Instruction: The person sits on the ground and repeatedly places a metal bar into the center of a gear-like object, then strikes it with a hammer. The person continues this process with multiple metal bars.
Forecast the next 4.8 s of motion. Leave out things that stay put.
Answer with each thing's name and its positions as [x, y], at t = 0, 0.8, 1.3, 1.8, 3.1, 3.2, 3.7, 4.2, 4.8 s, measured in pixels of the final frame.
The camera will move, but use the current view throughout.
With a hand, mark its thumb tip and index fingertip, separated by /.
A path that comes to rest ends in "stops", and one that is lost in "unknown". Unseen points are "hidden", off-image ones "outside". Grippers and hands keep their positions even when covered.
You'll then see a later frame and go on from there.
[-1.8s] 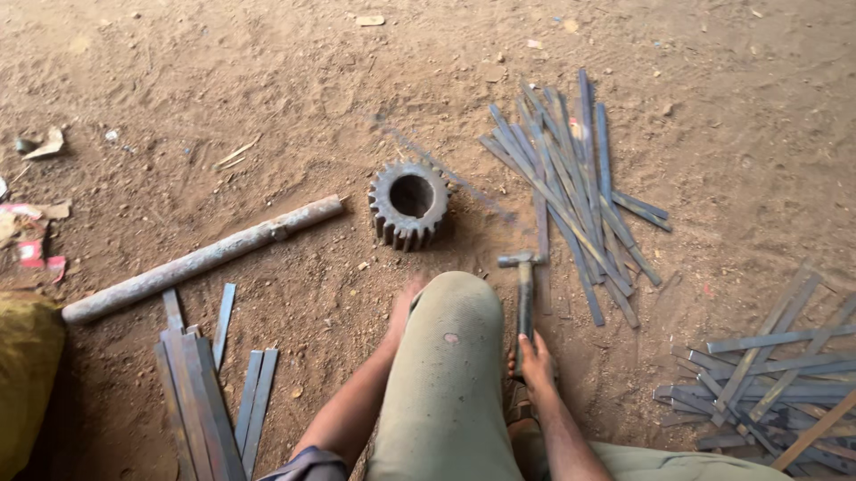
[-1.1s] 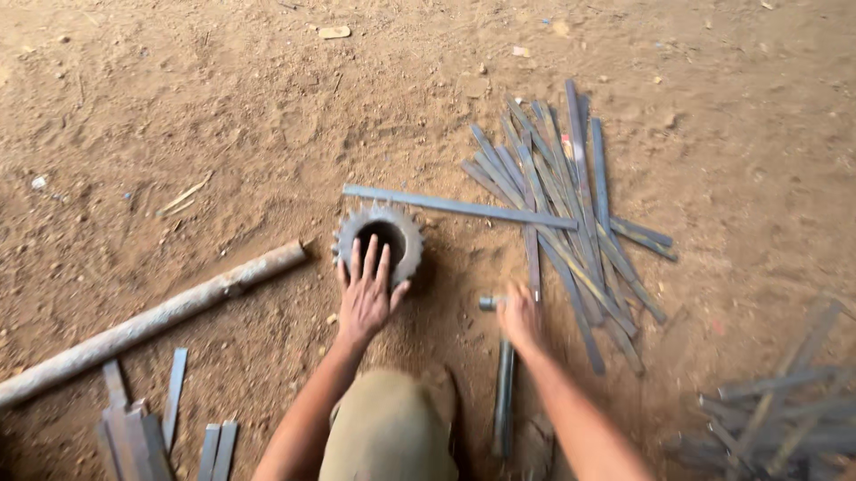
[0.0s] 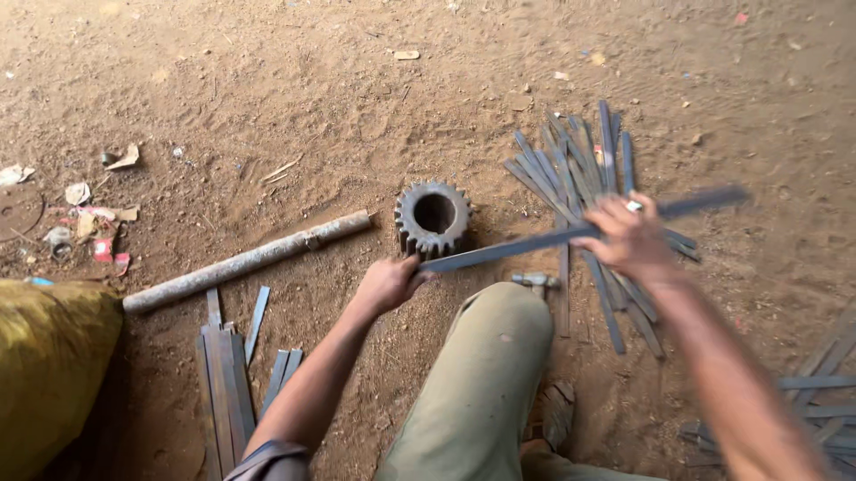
ball-peen hammer: [538, 286] [530, 328] [522, 329] [533, 235] [501, 239] [521, 251] [529, 309] [525, 306] [502, 214]
flat metal strip: [575, 234] [430, 202] [429, 206] [421, 170] [424, 177] [427, 181] [424, 180] [418, 183] [411, 242]
left hand: [433, 278]/[416, 273] [435, 213]/[453, 224] [430, 233]/[444, 231] [414, 251]/[418, 274] [427, 259]/[420, 280] [429, 260]/[422, 283] [431, 182]/[455, 205] [419, 249]/[421, 260] [401, 351]/[411, 359]
right hand: [578, 245]/[591, 220] [499, 364]/[531, 344] [502, 345]/[496, 355] [510, 299]/[517, 301] [508, 298]/[515, 296] [517, 312]/[525, 316] [515, 346]/[534, 350] [507, 336]/[515, 341] [478, 274]/[495, 267]

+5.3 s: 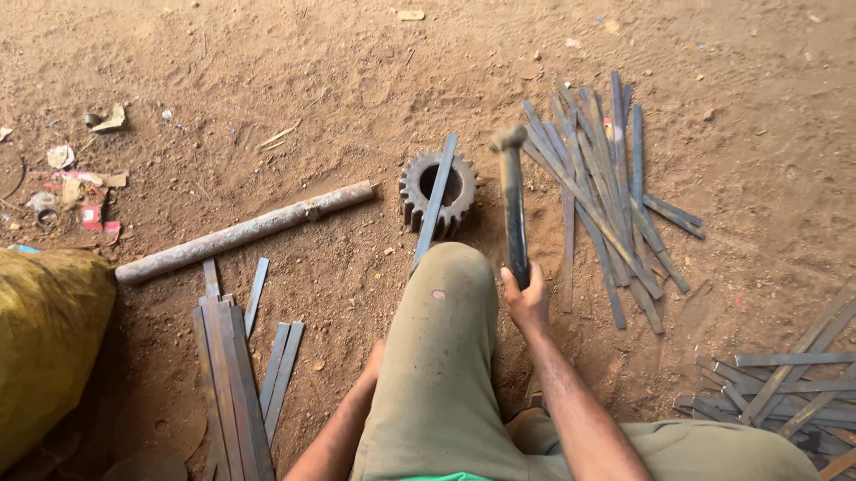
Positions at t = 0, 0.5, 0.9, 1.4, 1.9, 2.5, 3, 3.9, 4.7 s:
ball-peen hammer: [514, 214] [538, 284] [533, 279] [522, 231] [474, 211] [513, 190] [513, 218] [524, 271] [515, 194]
flat metal strip: [428, 227] [461, 162] [471, 143] [442, 163] [423, 204] [435, 205] [437, 197] [433, 157] [427, 212]
left hand: [405, 337]/[410, 344] [449, 191]/[470, 197] [465, 167]/[488, 174] [407, 247]/[400, 255] [408, 303]/[397, 288] [402, 302]/[395, 305] [415, 285]/[402, 287] [432, 231]/[435, 236] [398, 322]/[391, 331]
right hand: [505, 273]/[515, 269] [522, 310]/[529, 320] [519, 314]/[532, 320] [511, 286]/[528, 276] [492, 266]/[498, 262] [503, 262]/[521, 240] [503, 282]/[520, 272] [510, 301]/[508, 307] [501, 275]/[508, 270]

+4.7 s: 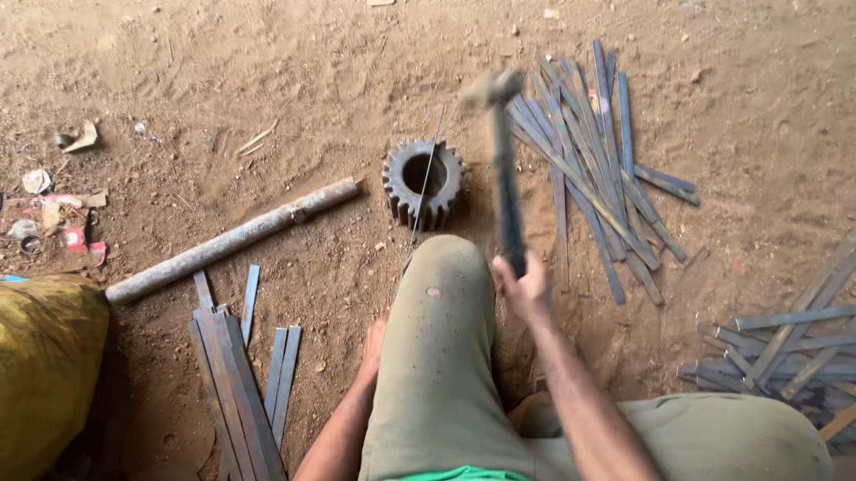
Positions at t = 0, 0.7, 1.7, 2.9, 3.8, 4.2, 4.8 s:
ball-peen hammer: [506, 180] [506, 201] [530, 269] [537, 269] [530, 268] [519, 247] [473, 197]
flat metal strip: [420, 207] [406, 224] [464, 121] [413, 47] [445, 160] [430, 179] [421, 199]
left hand: [402, 320]/[396, 330] [385, 349]/[380, 363] [460, 138]/[472, 144] [388, 88]/[421, 98] [443, 177]/[458, 180] [415, 262]/[423, 271] [423, 293]/[437, 298]
right hand: [500, 263]/[506, 258] [496, 265]/[506, 266] [514, 307]/[525, 315] [516, 298]/[530, 300] [514, 300]/[539, 301] [515, 290]/[526, 289] [483, 256]/[495, 234]

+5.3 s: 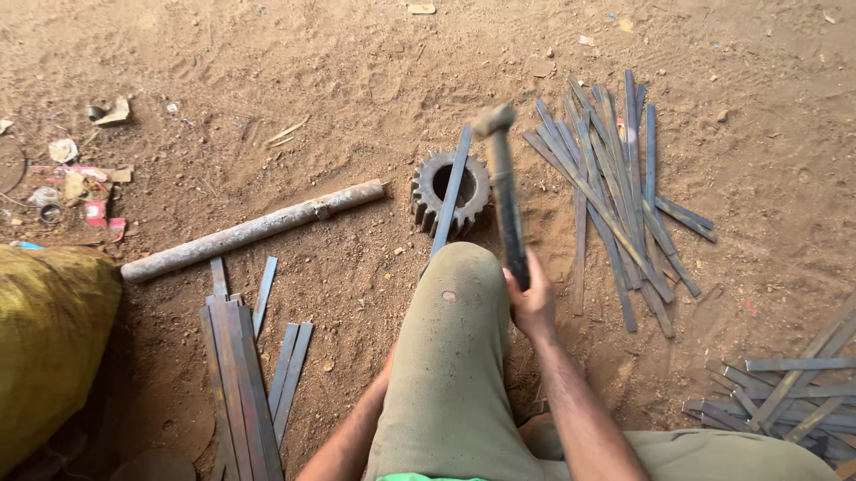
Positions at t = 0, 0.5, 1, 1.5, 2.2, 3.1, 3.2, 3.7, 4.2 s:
ball-peen hammer: [506, 203] [530, 259] [551, 291] [556, 294] [556, 298] hidden hidden hidden hidden
flat metal strip: [443, 227] [442, 210] [467, 147] [448, 165] hidden hidden hidden hidden [637, 186]
flat metal strip: hidden hidden hidden hidden hidden [250, 377] [254, 381] [247, 385] [243, 398]
left hand: [429, 341]/[441, 349] [423, 313]/[420, 319] [471, 156]/[493, 180] [443, 235]/[442, 242] [537, 209]/[533, 202] [297, 480]/outside outside outside outside
right hand: [503, 271]/[519, 247] [513, 306]/[542, 284] [533, 327]/[545, 327] [532, 313]/[534, 322] [533, 318]/[538, 327] [525, 299]/[545, 300] [523, 299]/[540, 303] [522, 305]/[533, 309] [526, 312]/[532, 320]

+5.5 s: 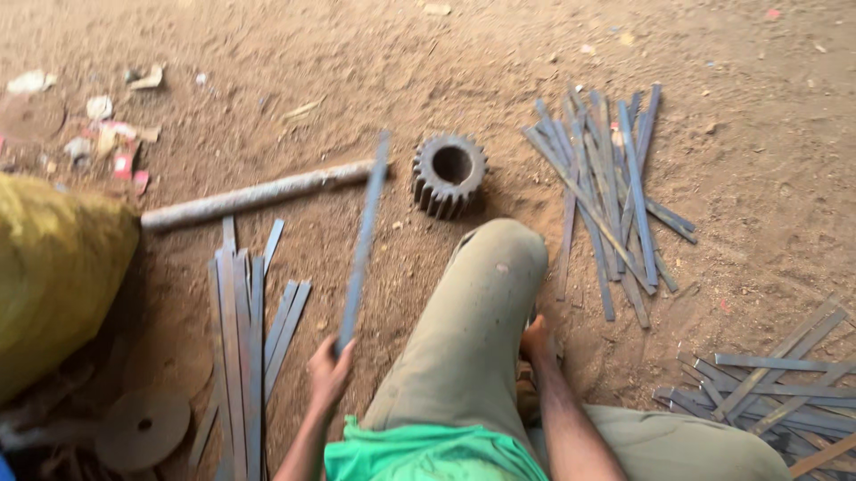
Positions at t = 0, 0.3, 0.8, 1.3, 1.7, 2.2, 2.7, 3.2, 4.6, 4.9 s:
ball-peen hammer: hidden [538, 240] [539, 244] [540, 244] [543, 239] [598, 179] [545, 165] [507, 210] [494, 173] [497, 183]
flat metal strip: [364, 243] [432, 170] [457, 125] [470, 122] [447, 140] [459, 150] [459, 149] [448, 156] [453, 127] [456, 133]
left hand: [352, 344]/[347, 343] [421, 218]/[425, 219] [451, 133]/[472, 137] [467, 132]/[480, 142] [440, 191]/[447, 195] [430, 232]/[418, 230] [431, 237]/[420, 235] [427, 225]/[436, 234] [438, 213]/[441, 231] [439, 212]/[441, 229]
right hand: [506, 324]/[532, 322] [511, 323]/[535, 326] [518, 328]/[538, 328] [513, 329]/[542, 325] [513, 323]/[542, 320] [542, 244]/[554, 242] [527, 239]/[541, 229] [512, 258]/[523, 257] [505, 244]/[519, 218] [511, 247]/[517, 218]

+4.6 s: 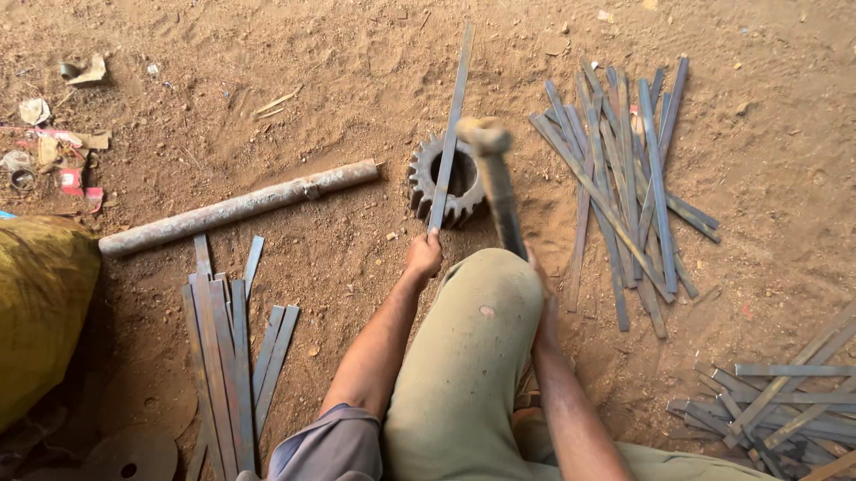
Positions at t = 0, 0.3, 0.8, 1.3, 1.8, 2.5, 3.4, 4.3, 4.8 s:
ball-peen hammer: [502, 200] [505, 217] [509, 228] [512, 229] [511, 219] [506, 253] [498, 220] [503, 222] [513, 224]
flat metal strip: [451, 134] [454, 141] [465, 139] [457, 159] [456, 159] hidden hidden hidden hidden
flat metal strip: hidden hidden hidden hidden hidden hidden [248, 374] [398, 244] [490, 155]
left hand: [436, 233]/[439, 251] [436, 232]/[438, 249] [459, 162]/[488, 177] [432, 235]/[433, 254] [417, 250]/[427, 276] [548, 213]/[532, 221] [251, 467]/[251, 474] [390, 343]/[372, 350] [476, 182]/[502, 192]
right hand: [514, 283]/[530, 254] [521, 290]/[529, 260] [549, 299]/[527, 317] [523, 302]/[537, 281] [515, 295]/[537, 261] [509, 322]/[534, 283] [516, 296]/[506, 276] [534, 312]/[505, 293] [537, 310]/[522, 299]

